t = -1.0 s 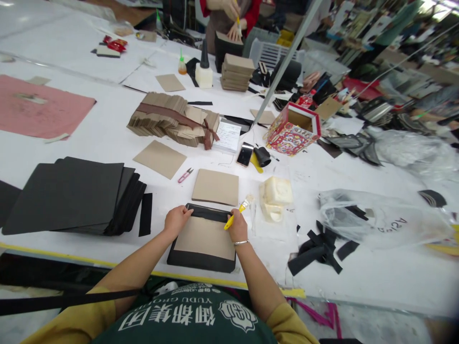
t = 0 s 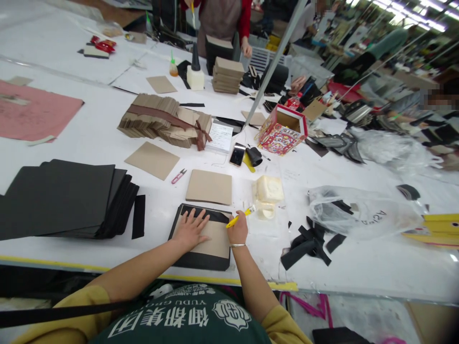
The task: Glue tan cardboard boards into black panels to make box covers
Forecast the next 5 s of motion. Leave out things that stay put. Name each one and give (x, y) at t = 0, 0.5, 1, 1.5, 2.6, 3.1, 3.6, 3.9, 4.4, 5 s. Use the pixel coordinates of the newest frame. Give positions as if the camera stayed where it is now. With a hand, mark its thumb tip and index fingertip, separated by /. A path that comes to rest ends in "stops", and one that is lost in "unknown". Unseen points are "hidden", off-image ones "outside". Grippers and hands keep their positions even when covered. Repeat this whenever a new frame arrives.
yellow glue brush: (238, 218) (219, 226) (239, 228) (229, 214) (232, 217) (234, 204) (230, 215) (247, 217) (235, 217) (242, 214)
black fabric strip: (211, 215) (206, 213) (211, 216) (208, 215) (210, 214) (195, 208) (187, 209) (204, 214) stops
left hand: (209, 237)/(209, 216) (201, 234)/(200, 214) (199, 229)/(203, 214) (213, 229)/(210, 221) (216, 225)/(215, 218) (196, 208)/(196, 213) (188, 208)/(188, 218) (204, 225)/(204, 214) (209, 234)/(212, 219) (218, 235)/(220, 218)
right hand: (231, 216)/(233, 211) (217, 230)/(213, 222) (232, 226)/(234, 218) (222, 215)/(224, 209) (226, 219)/(228, 214) (228, 201)/(225, 200) (228, 212)/(227, 215) (241, 214)/(240, 210) (224, 217)/(231, 211) (233, 214)/(235, 209)

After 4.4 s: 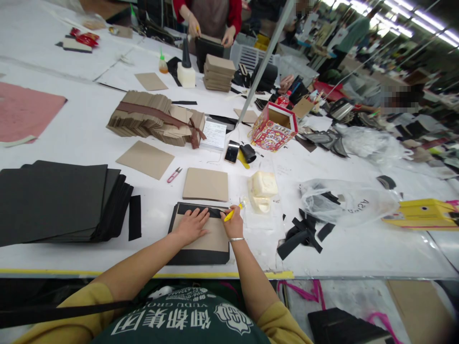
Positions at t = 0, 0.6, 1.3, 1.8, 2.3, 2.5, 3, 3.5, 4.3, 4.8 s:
yellow glue brush: (234, 212) (240, 209) (222, 220) (233, 222) (202, 220) (219, 222) (198, 213) (198, 207) (186, 219) (218, 221)
left hand: (208, 230)/(211, 216) (218, 231)/(219, 214) (194, 230)/(190, 209) (179, 224)/(173, 207) (190, 233)/(192, 214) (183, 231)/(186, 214) (180, 216)/(181, 219) (181, 214)/(183, 211) unknown
right hand: (222, 213)/(229, 207) (232, 209)/(233, 205) (220, 224)/(216, 218) (226, 223)/(227, 214) (201, 225)/(198, 219) (214, 226)/(211, 220) (196, 218)/(194, 216) (197, 212)/(194, 209) (182, 220)/(181, 217) (211, 223)/(208, 214)

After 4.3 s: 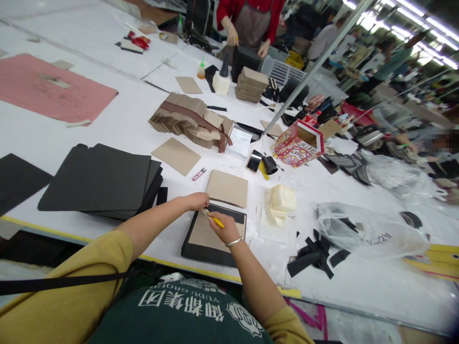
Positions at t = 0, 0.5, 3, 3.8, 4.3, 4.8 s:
yellow glue brush: (214, 219) (243, 227) (257, 245) (254, 238) (309, 242) (293, 231)
black panel: (98, 180) (98, 180) (166, 203) (217, 232) (214, 236) (216, 236)
right hand: (211, 219)/(209, 216) (236, 227)/(234, 218) (248, 245)/(251, 237) (248, 237)/(249, 234) (306, 236)/(298, 235) (292, 229)/(292, 226)

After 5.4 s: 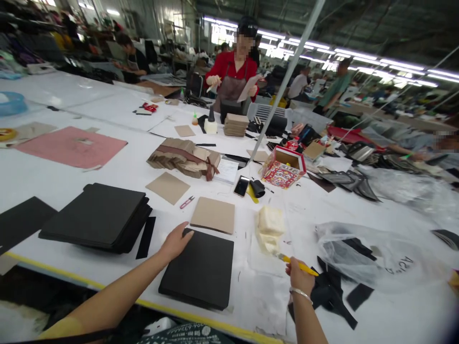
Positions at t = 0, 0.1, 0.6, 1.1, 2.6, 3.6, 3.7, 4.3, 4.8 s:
yellow glue brush: (297, 264) (289, 251) (208, 210) (213, 195) (271, 251) (238, 280) (238, 286) (235, 278) (236, 277)
tan cardboard board: (213, 214) (213, 214) (213, 214) (213, 214) (216, 212) (196, 260) (196, 266) (199, 258) (200, 258)
left hand: (192, 232)/(189, 223) (207, 232)/(204, 223) (223, 231)/(221, 219) (223, 230)/(220, 222) (216, 223)/(217, 220) (162, 261)/(163, 261) (164, 266)/(165, 267) (171, 256)/(172, 259) (174, 256)/(172, 261)
right hand: (290, 254)/(288, 257) (282, 243)/(281, 245) (207, 208)/(205, 209) (210, 195)/(209, 196) (267, 243)/(266, 236) (227, 278)/(232, 275) (228, 283)/(232, 282) (227, 276)/(231, 274) (229, 276)/(231, 272)

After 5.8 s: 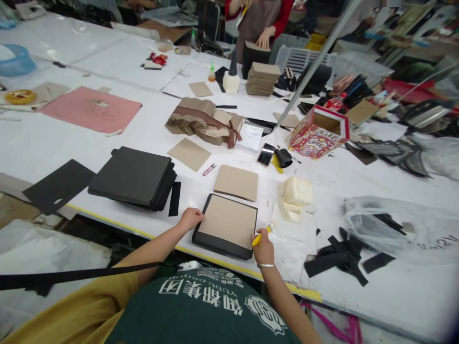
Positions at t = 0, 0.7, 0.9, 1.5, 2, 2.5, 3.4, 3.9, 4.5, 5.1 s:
yellow glue brush: (262, 235) (253, 217) (248, 217) (237, 200) (266, 215) (311, 271) (325, 287) (370, 281) (332, 259) (270, 225)
black fabric strip: hidden hidden hidden hidden hidden hidden hidden hidden (314, 262) (249, 224)
left hand: (204, 217)/(202, 220) (226, 217)/(229, 203) (230, 224)/(235, 208) (223, 239)/(228, 229) (221, 237)/(228, 229) (219, 238)/(226, 230) unknown
right hand: (254, 236)/(257, 232) (247, 220)/(248, 215) (241, 218)/(240, 214) (234, 196)/(234, 198) (264, 212)/(262, 215) (308, 265)/(308, 257) (327, 285)/(326, 281) (369, 284)/(367, 278) (321, 265)/(318, 257) (259, 230)/(264, 224)

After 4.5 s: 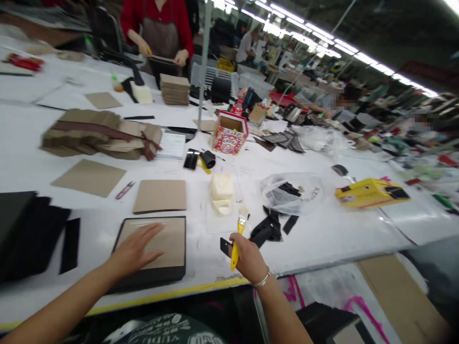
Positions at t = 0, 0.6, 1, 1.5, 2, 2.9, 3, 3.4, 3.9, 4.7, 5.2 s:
yellow glue brush: (238, 238) (169, 231) (169, 221) (177, 223) (179, 219) (182, 217) (181, 217) (166, 224) (181, 236) (172, 236) (163, 246)
black fabric strip: (227, 247) (150, 239) (144, 236) (147, 234) (148, 225) (150, 222) (150, 223) (151, 220) (148, 223) stops
black panel: (11, 225) (11, 225) (11, 225) (11, 225) (11, 225) (11, 225) (11, 225) (11, 225) (11, 225) outside hidden
left hand: (156, 257)/(160, 232) (130, 249)/(140, 231) (125, 243)/(138, 232) (115, 240)/(122, 234) (119, 224)/(117, 234) (123, 223)/(118, 235) (123, 223)/(118, 234) (135, 234)/(140, 220) (110, 249)/(111, 235) outside unknown
right hand: (231, 248)/(228, 242) (157, 241)/(162, 233) (155, 232)/(163, 223) (165, 231)/(171, 226) (171, 221)/(175, 218) (174, 218)/(177, 215) (174, 218)/(177, 215) (161, 227)/(160, 222) (173, 235)/(178, 232) (158, 238)/(168, 227) (151, 249)/(157, 239)

